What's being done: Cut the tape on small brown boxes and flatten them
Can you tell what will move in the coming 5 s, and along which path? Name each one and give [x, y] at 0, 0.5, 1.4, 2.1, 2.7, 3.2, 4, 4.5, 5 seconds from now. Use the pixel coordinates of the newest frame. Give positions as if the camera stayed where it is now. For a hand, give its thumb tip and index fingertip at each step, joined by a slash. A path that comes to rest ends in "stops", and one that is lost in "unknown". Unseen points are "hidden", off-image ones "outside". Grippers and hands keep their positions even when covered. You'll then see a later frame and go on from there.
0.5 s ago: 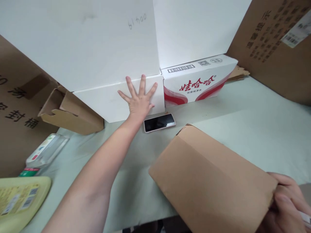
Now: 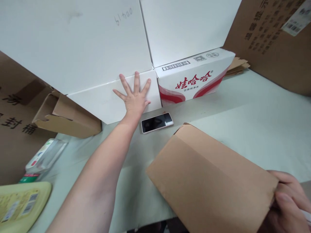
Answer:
small brown cardboard box: [211, 186] [211, 202] [170, 168] [169, 171] [151, 151] [164, 146] [164, 175] stops
white utility knife: outside hidden outside [263, 221] [229, 178] hidden [278, 223] [282, 191] hidden
large white box: [85, 40] [79, 61] stops
left hand: [159, 96]/[150, 80] [151, 150]/[168, 130] [136, 186]/[143, 172] [139, 182]/[139, 170] [120, 186]/[116, 154] [141, 159]/[152, 156] [163, 197]/[172, 177] [164, 192]/[173, 182] [169, 193]/[161, 179]

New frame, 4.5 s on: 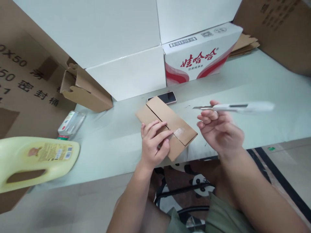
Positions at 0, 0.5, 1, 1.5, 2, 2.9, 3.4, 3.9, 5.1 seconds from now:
small brown cardboard box: [167, 127] [167, 126] [168, 126] [152, 123] [143, 122] [147, 126] [152, 136] [147, 124] hidden
white utility knife: [234, 107] [219, 155] [232, 167] [199, 124] [192, 119] stops
left hand: [166, 138]/[173, 133] [170, 138]/[165, 128] [169, 138]/[163, 128] [131, 134]/[141, 126] [120, 132]/[120, 132] [113, 133]/[115, 132] unknown
right hand: [214, 116]/[208, 110] [194, 142]/[187, 144] [200, 146]/[192, 150] [201, 123]/[193, 114] [171, 139]/[167, 124] [177, 121]/[175, 120] [195, 116]/[191, 116] [181, 122]/[179, 124] [231, 86]/[231, 85]

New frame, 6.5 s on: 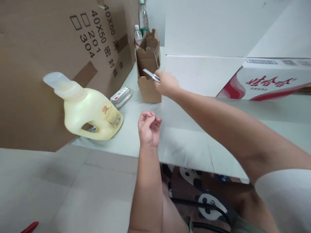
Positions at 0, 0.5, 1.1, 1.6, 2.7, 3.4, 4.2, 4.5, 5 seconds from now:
small brown cardboard box: [149, 76] [218, 131] [230, 124] [231, 125] [233, 129] [212, 116] [225, 122] [242, 134] [224, 144]
white utility knife: [152, 76] outside outside outside outside outside outside outside outside
left hand: [154, 116]/[148, 118] [184, 115]/[191, 112] [232, 122]/[225, 116] [231, 125]/[223, 119] [222, 126]/[229, 119] [204, 117]/[199, 110] [210, 120]/[210, 128] [224, 126]/[216, 120] [234, 134]/[236, 129]
right hand: [157, 84]/[153, 82] [267, 135]/[260, 126] [285, 144]/[261, 134] [286, 139]/[270, 139] [277, 138]/[276, 124] [261, 135]/[252, 123] [303, 156]/[279, 130] [300, 157]/[270, 148] [308, 130]/[285, 135]

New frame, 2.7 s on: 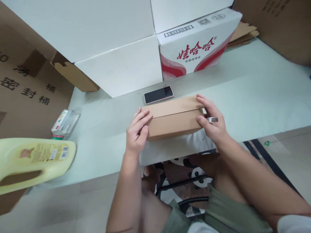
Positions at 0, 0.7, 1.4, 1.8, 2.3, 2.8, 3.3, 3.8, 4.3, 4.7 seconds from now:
small brown cardboard box: [174, 116] [157, 109] [167, 112] [172, 123] [170, 134] [170, 134] [172, 133] stops
white utility knife: [212, 120] [202, 119] [211, 138] [213, 136] [213, 116] [195, 105] [191, 99] [186, 133] [172, 129] [181, 136]
left hand: [146, 125]/[152, 115] [128, 123]/[130, 113] [146, 119]/[157, 122] [151, 123]/[150, 117] [157, 130]/[163, 121] [156, 130]/[162, 121] [157, 129]/[163, 121] [164, 130]/[152, 116] [166, 130]/[152, 112] [165, 130]/[152, 113]
right hand: [196, 116]/[193, 103] [192, 114]/[186, 104] [200, 135]/[181, 115] [199, 136]/[179, 136] [220, 97]/[210, 107] [192, 111]/[196, 96] [197, 110]/[193, 111] [175, 128]/[172, 125] [170, 129]/[164, 124] [180, 130]/[174, 132]

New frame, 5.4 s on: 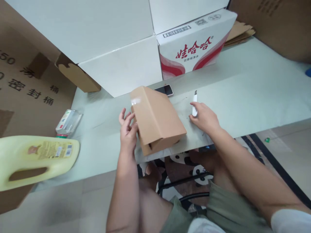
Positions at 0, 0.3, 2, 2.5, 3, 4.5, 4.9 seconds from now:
small brown cardboard box: [156, 120] [155, 121] [151, 121] [172, 140] [174, 137] outside hidden
white utility knife: [195, 104] [197, 101] [201, 94] stops
left hand: [140, 121]/[136, 114] [132, 120]/[131, 122] unknown
right hand: [191, 115]/[190, 104] [192, 114]/[189, 109] [192, 108]/[190, 111] [191, 107]/[193, 110] [196, 100]/[191, 113] [289, 40]/[292, 45] [210, 107]/[207, 100]

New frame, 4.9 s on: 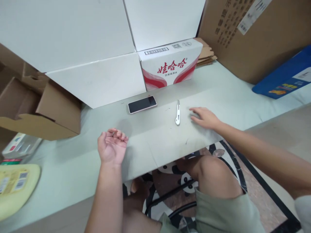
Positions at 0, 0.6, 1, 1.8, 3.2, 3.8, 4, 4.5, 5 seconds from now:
small brown cardboard box: [44, 110] [44, 110] [44, 110] [138, 142] [156, 138] [132, 114] [140, 113] [154, 117] [153, 124]
white utility knife: [178, 113] [141, 130] outside [172, 150] [208, 137] [175, 138] [184, 142] [199, 140] [195, 136]
left hand: [106, 130]/[114, 133] [47, 159]/[65, 157] [18, 174]/[44, 168] [50, 164]/[62, 146] [128, 137]/[133, 133] [109, 130]/[119, 127] [123, 129]/[132, 129] [136, 134]/[140, 132] [136, 134]/[134, 132]
right hand: [191, 118]/[188, 112] [150, 132]/[151, 125] [18, 140]/[48, 141] [154, 135]/[151, 145] [180, 125]/[178, 137] [157, 141]/[154, 121] [164, 142]/[156, 122] [175, 138]/[160, 129] [173, 140]/[159, 138]

